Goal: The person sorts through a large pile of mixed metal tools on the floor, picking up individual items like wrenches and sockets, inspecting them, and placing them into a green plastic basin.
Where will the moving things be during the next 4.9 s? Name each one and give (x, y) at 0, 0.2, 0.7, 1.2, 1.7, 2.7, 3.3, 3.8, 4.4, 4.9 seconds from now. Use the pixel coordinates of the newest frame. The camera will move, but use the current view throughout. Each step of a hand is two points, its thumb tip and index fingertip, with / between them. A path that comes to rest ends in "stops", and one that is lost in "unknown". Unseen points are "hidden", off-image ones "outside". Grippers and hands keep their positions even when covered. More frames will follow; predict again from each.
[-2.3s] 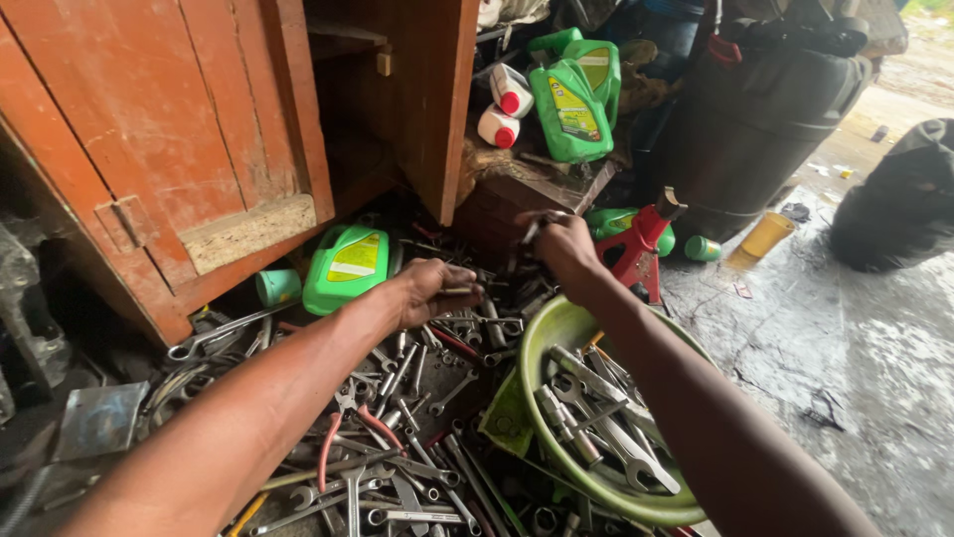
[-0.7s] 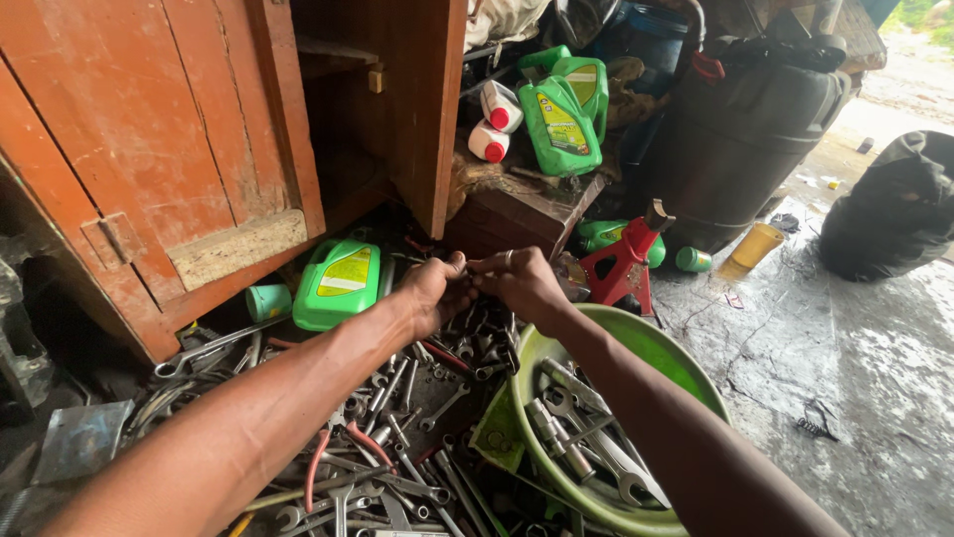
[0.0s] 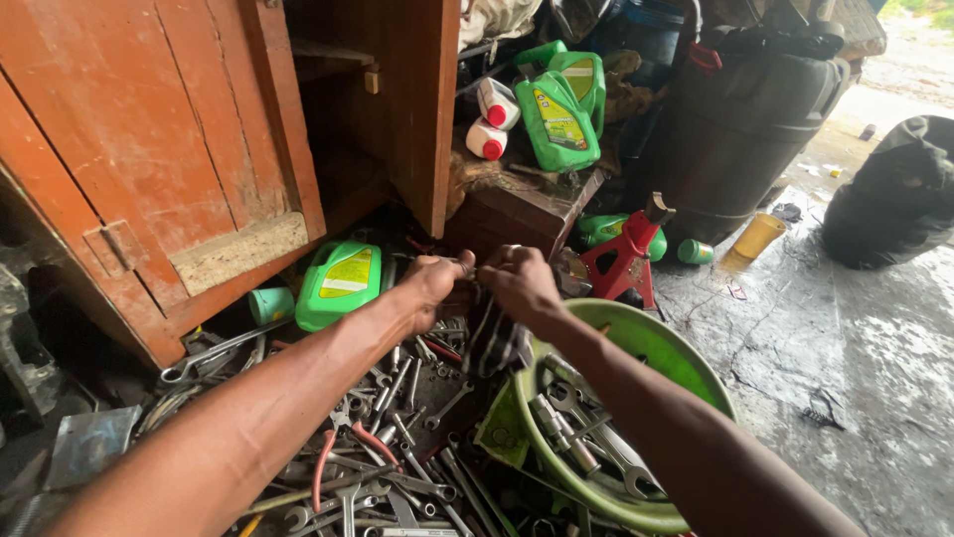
dark striped rag: (495, 331) (474, 314) (489, 311) (487, 328) (502, 309) (508, 315) (508, 311) (502, 301) (532, 348) (612, 421)
steel socket: (471, 273) (456, 269) (465, 265) (473, 279) (485, 268) (481, 278) (476, 281) (466, 271) (485, 301) hidden
left hand: (471, 254)/(475, 271) (454, 248)/(462, 265) (465, 250)/(467, 264) (477, 262)/(464, 283) (472, 268)/(476, 264) (467, 284)/(480, 269) (475, 257)/(486, 287) (450, 283)/(463, 266) (484, 312)/(490, 292) (417, 360)/(406, 349)
right hand: (480, 274)/(482, 275) (470, 280)/(465, 268) (487, 266)/(482, 261) (480, 270)/(486, 282) (488, 261)/(488, 272) (503, 280)/(498, 277) (496, 266)/(482, 267) (503, 262)/(490, 254) (485, 295)/(501, 325) (601, 430)/(603, 415)

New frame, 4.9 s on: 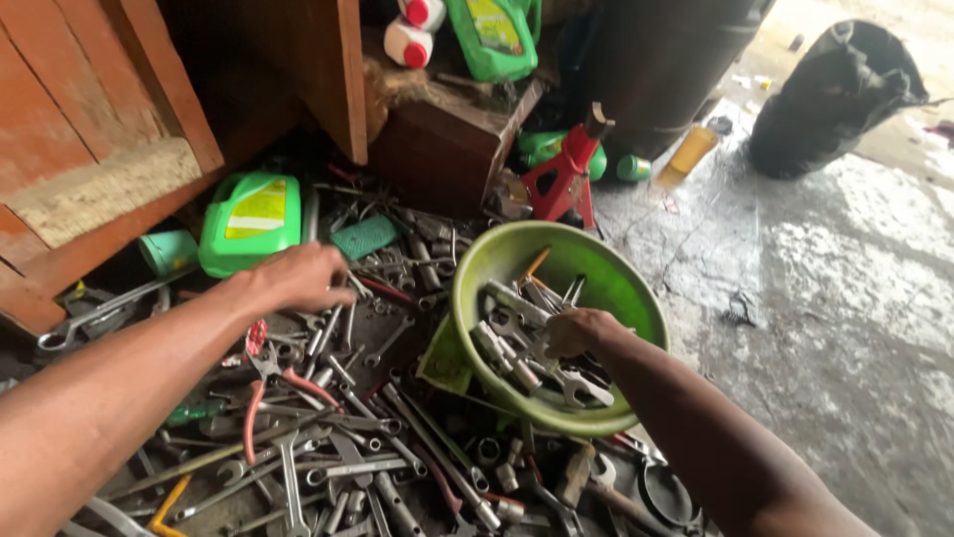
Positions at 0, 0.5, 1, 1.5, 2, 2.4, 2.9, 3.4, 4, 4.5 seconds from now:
dark striped rag: (555, 346) (520, 309) (422, 269) (426, 257) (430, 265) (432, 270) (394, 287) (398, 275) (410, 264) (408, 273)
short open-ended wrench: (391, 340) (391, 340) (391, 340) (391, 340) (391, 340) (396, 336) (379, 276) (384, 248) (395, 237) (388, 235)
left hand: (346, 302)/(334, 291) (360, 344)/(358, 326) (368, 359)/(369, 350) (369, 368)/(365, 358) (379, 358)/(366, 346) (376, 362)/(371, 353) (361, 283)/(376, 285) (379, 249)/(389, 271) (395, 248)/(385, 272) (378, 238)/(377, 258)
right hand: (544, 356)/(546, 341) (517, 329)/(520, 317) (409, 228)/(437, 249) (429, 211)/(434, 240) (428, 222)/(445, 251) (436, 233)/(452, 256) (397, 294)/(408, 283) (386, 242)/(416, 270) (396, 229)/(414, 255) (401, 271)/(407, 259)

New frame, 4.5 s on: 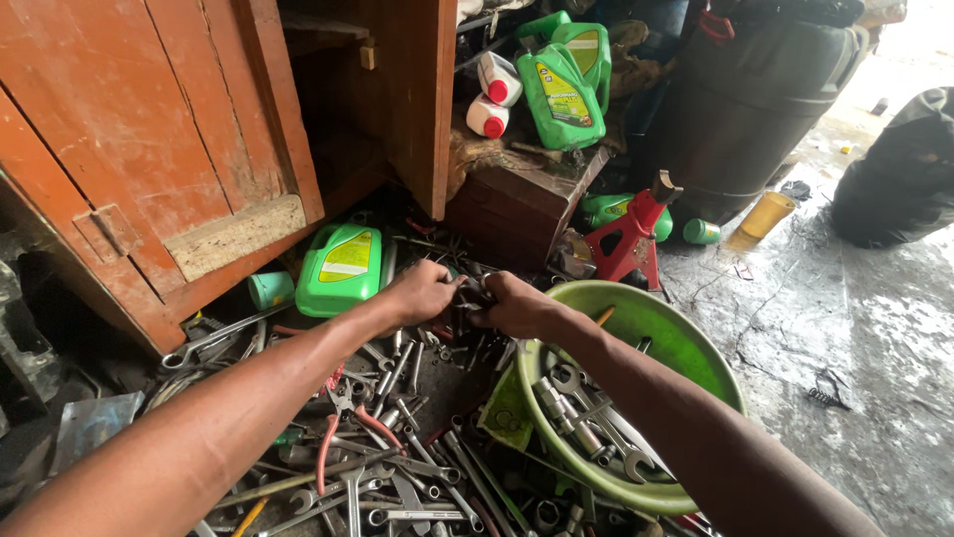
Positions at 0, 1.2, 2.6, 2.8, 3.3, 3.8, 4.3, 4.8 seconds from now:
dark striped rag: (477, 321) (509, 323) (491, 298) (501, 302) (481, 290) (482, 302) (423, 400) (427, 394)
short open-ended wrench: (459, 285) (482, 284) (424, 241) (411, 231) (441, 256) (466, 307) (570, 360) hidden
left hand: (453, 288)/(451, 306) (470, 277)/(467, 290) (425, 229)/(440, 239) (410, 221)/(423, 232) (444, 252)/(449, 263) (467, 318)/(472, 305) (404, 391)/(411, 380) (425, 364)/(418, 374)
right hand: (472, 319)/(477, 308) (501, 306)/(502, 296) (508, 280)/(493, 263) (512, 287)/(503, 270) (478, 278)/(474, 262) (485, 257)/(484, 268) (578, 374)/(581, 377) (519, 323)/(518, 315)

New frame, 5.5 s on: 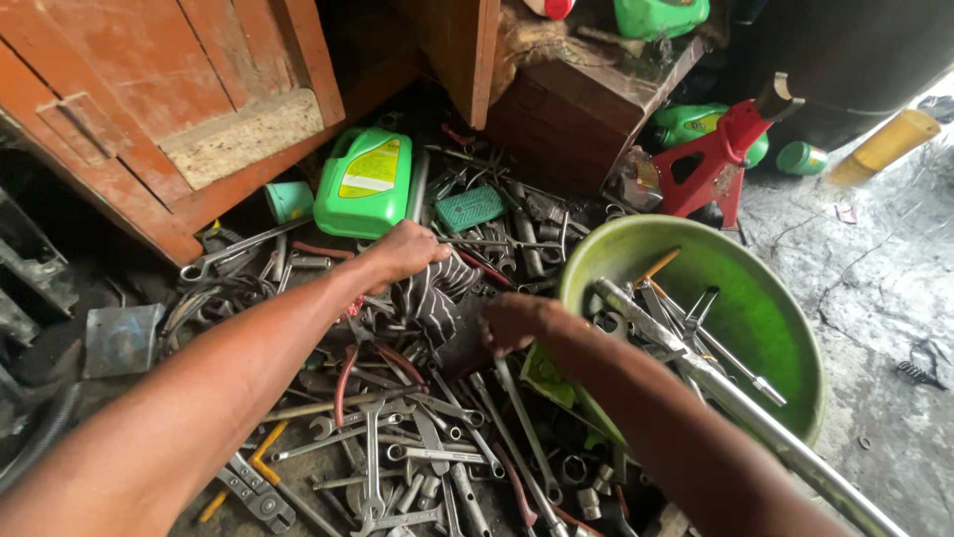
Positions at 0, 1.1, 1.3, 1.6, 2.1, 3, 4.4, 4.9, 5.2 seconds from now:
dark striped rag: (437, 298) (501, 274) (514, 282) (483, 294) (487, 321) (545, 299) (564, 324) (512, 314) (503, 345)
long double ring wrench: (525, 422) (506, 220) (525, 216) (546, 215) (562, 212) (480, 248) (437, 259) (490, 315) (485, 318)
left hand: (446, 252)/(424, 264) (492, 232)/(515, 231) (503, 232)/(520, 232) (485, 250)/(484, 265) (493, 253)/(494, 263) (472, 225)/(484, 235) (378, 235)/(396, 245) (488, 330)/(502, 327) (465, 320)/(462, 332)
right hand: (492, 352)/(486, 343) (516, 204)/(516, 214) (553, 209)/(548, 225) (588, 179)/(585, 199) (649, 179)/(628, 196) (531, 268)/(548, 301) (570, 315)/(571, 304) (498, 313)/(498, 292) (506, 305)/(511, 318)

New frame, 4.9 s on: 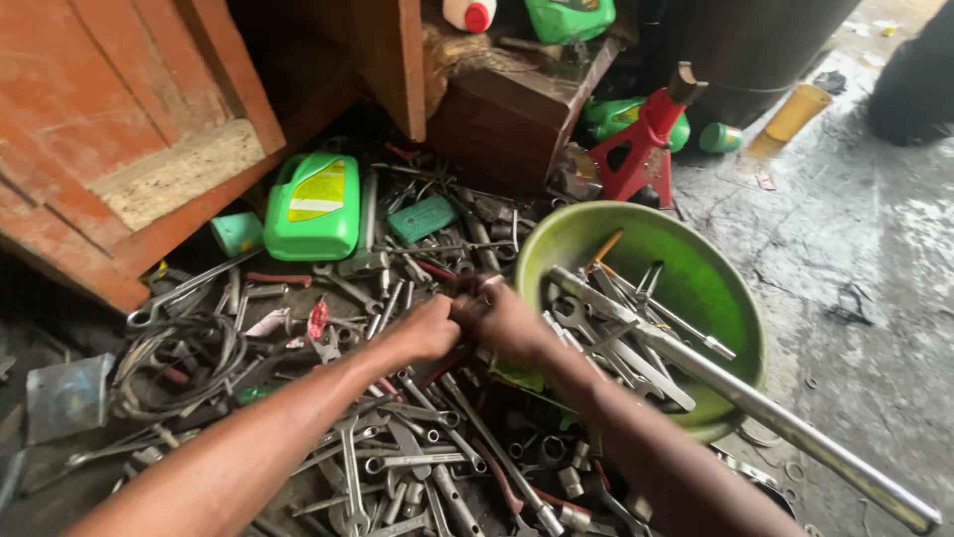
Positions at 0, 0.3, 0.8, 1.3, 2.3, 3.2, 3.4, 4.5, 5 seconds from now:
dark striped rag: (471, 306) (467, 337) (504, 318) (483, 316) (486, 321) (515, 338) (525, 340) (498, 305) (446, 333)
long double ring wrench: (452, 310) (447, 314) (351, 327) (422, 353) (402, 350) (436, 360) (454, 350) (382, 245) (368, 249)
left hand: (452, 326)/(465, 322) (428, 320)/(428, 332) (395, 276)/(391, 300) (464, 295)/(463, 309) (457, 300)/(452, 310) (448, 334)/(451, 340) (467, 333)/(465, 345) (363, 188)/(376, 196) (319, 196)/(348, 211)
right hand: (458, 306)/(456, 288) (465, 298)/(472, 311) (507, 282)/(507, 286) (481, 275)/(493, 279) (486, 284)/(496, 252) (541, 259)/(530, 267) (554, 258)/(552, 265) (488, 288)/(475, 270) (439, 286)/(435, 289)

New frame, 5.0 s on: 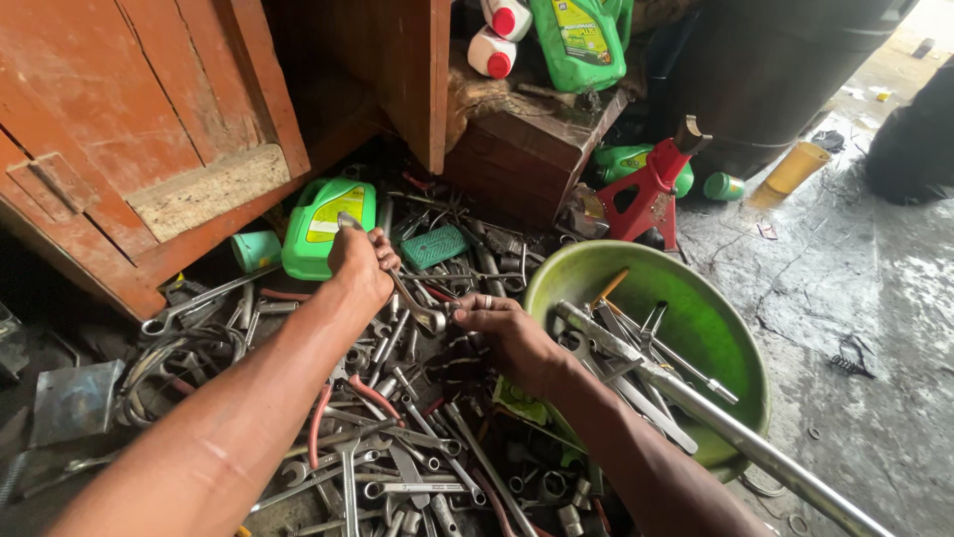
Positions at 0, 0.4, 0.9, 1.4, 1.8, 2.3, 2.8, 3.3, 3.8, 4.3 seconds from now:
dark striped rag: (464, 358) (469, 353) (469, 356) (471, 376) (464, 366) (455, 349) (438, 366) (431, 374) (464, 329) (563, 314)
long double ring wrench: (391, 273) (394, 272) (389, 265) (387, 271) (385, 271) (386, 267) (371, 259) (380, 259) (388, 242) (389, 262)
left hand: (345, 220)/(372, 236) (336, 219)/(368, 236) (352, 226)/(365, 232) (358, 225)/(365, 232) (352, 228)/(360, 240) (346, 230)/(367, 248) (357, 237)/(350, 240) (374, 229)/(363, 232) (377, 215)/(382, 223) (369, 222)/(392, 238)
right hand: (460, 312)/(455, 315) (459, 307)/(452, 296) (466, 308)/(454, 309) (466, 333)/(453, 326) (454, 326)/(448, 308) (463, 316)/(467, 296) (436, 316)/(440, 316) (445, 335)/(439, 329) (466, 266)/(464, 262) (564, 282)/(550, 288)

